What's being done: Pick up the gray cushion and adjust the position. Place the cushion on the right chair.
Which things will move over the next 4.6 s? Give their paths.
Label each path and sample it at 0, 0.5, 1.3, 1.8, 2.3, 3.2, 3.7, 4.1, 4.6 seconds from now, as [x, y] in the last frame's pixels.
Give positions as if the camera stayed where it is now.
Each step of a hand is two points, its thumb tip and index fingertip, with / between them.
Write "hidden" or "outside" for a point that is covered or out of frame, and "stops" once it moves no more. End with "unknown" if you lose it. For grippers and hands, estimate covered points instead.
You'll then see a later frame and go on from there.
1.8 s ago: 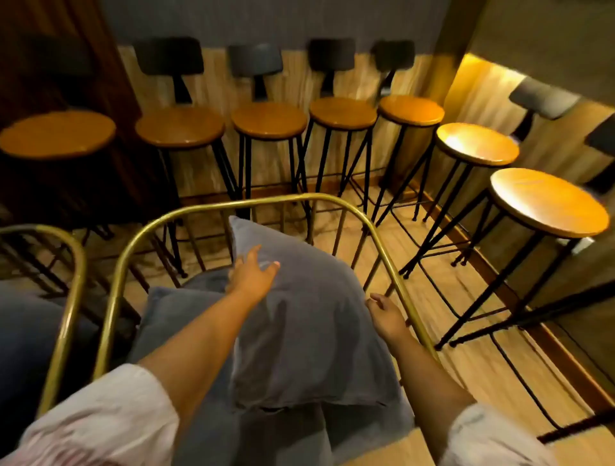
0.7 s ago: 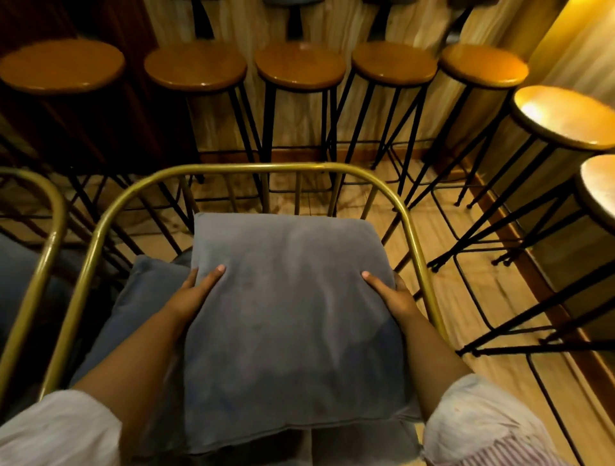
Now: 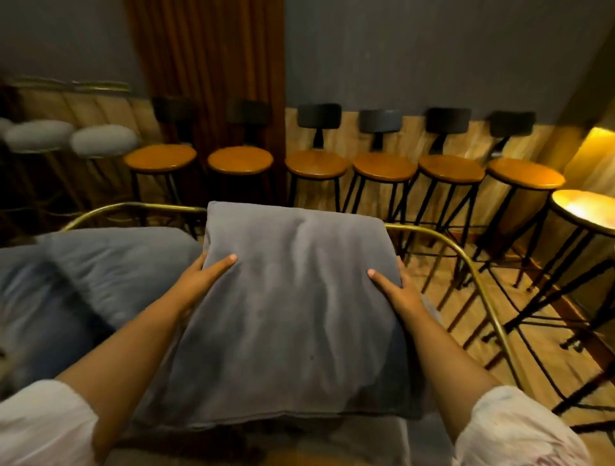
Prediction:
gray cushion: [296, 309] [191, 285] [132, 239] [135, 238] [149, 254] stops
gray cushion: [288, 440] [288, 440] [288, 440] [288, 440] [288, 440] [323, 370] [326, 376] [359, 357] [365, 372]
left hand: [237, 254]/[223, 244] [115, 238]/[93, 233] [105, 221]/[91, 206] [103, 224]/[87, 205] [170, 235]/[157, 220] [299, 293]/[288, 285] [303, 297]/[283, 289] [323, 295]/[301, 289] [327, 315]/[311, 308]
right hand: [367, 268]/[395, 255] [258, 237]/[278, 220] [166, 228]/[190, 222] [169, 232]/[190, 223] [234, 253]/[236, 251] [382, 325]/[393, 332] [385, 344]/[401, 359] [410, 320]/[425, 323] [416, 332]/[437, 331]

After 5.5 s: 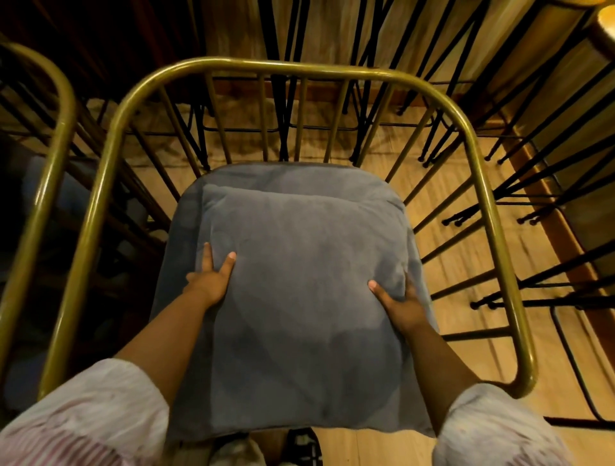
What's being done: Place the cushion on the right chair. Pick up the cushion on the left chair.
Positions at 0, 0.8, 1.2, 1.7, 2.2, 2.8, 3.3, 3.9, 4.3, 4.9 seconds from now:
gray cushion: outside outside outside outside outside [109, 41] outside [323, 78] [325, 101] [330, 76]
gray cushion: [307, 307] [293, 280] stops
left hand: [233, 253]/[204, 242] outside outside outside unknown
right hand: [369, 278]/[399, 259] outside/[44, 190] outside outside outside outside/[319, 5] outside/[442, 7] [397, 95]/[417, 102] [390, 129]/[414, 141] [329, 139]/[340, 132]

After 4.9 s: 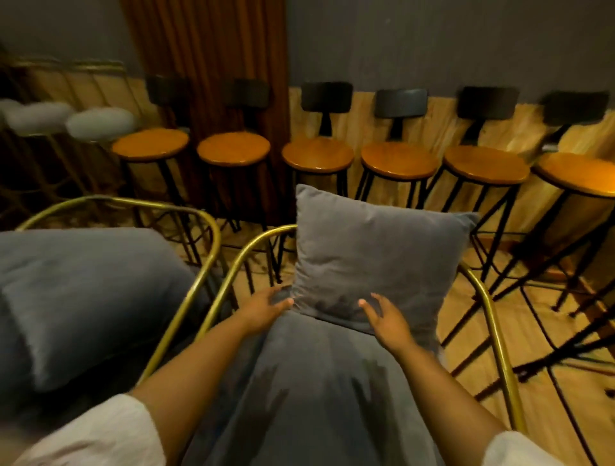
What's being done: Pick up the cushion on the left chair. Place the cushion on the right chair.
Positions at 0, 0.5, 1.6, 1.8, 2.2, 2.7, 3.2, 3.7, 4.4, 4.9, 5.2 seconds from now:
gray cushion: [91, 293] [91, 293] [97, 288] [100, 293] [102, 300] [51, 275] outside [256, 368] [341, 389] [334, 374] [334, 374]
left hand: [293, 299]/[282, 287] [65, 329]/[75, 320] [37, 260]/[2, 275] [27, 282]/outside [17, 308]/outside outside outside [196, 270]/[191, 252] [312, 337]/[295, 302] [219, 327]/[224, 313] [1, 304]/[18, 295]
right hand: [360, 302]/[371, 295] [162, 306]/[182, 288] [138, 238]/[147, 245] [149, 245]/[158, 253] [143, 241]/[169, 247] [103, 214]/[135, 212] [99, 212]/[148, 211] [351, 310]/[377, 312] [383, 364]/[415, 348] [285, 327]/[307, 326] [114, 302]/[132, 302]

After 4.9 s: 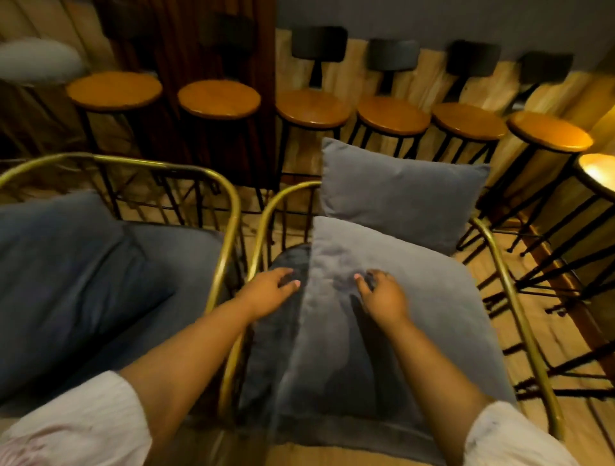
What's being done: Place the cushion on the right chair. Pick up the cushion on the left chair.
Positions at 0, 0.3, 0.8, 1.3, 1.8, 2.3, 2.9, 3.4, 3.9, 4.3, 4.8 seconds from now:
gray cushion: [67, 283] [67, 283] [67, 283] [53, 292] [59, 286] [118, 309] [124, 331] [112, 333] [159, 284] stops
left hand: [298, 282]/[291, 270] [58, 279]/[64, 269] outside outside outside [21, 267]/[25, 270] [33, 309]/[25, 309] [23, 314]/[8, 303] [14, 290]/[29, 279] [132, 255]/[153, 254] [362, 264]/[341, 247]
right hand: [356, 276]/[367, 274] [181, 267]/[192, 267] [36, 233]/[43, 243] [78, 223]/[117, 234] [107, 240]/[141, 241] [147, 292]/[184, 294] [140, 310]/[186, 305] [106, 319]/[174, 309] [109, 301]/[137, 301] [223, 273]/[241, 271] [463, 300]/[472, 311]

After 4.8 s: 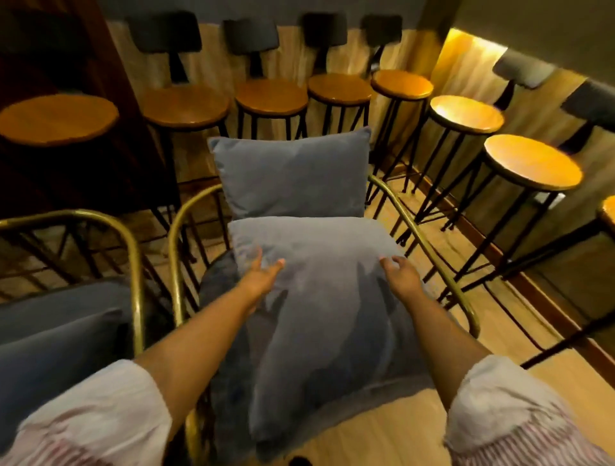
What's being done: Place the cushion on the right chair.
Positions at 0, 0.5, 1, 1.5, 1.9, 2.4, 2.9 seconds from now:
gray cushion: [327, 307] [331, 305] [320, 301] [64, 406] outside outside outside
left hand: [283, 259]/[258, 248] [283, 267]/[244, 262] [238, 257]/[220, 264] outside outside outside outside
right hand: [380, 256]/[390, 261] [387, 253]/[400, 263] [394, 237]/[402, 244] [208, 264]/[239, 256] outside/[31, 339] outside [6, 229]/[63, 211]

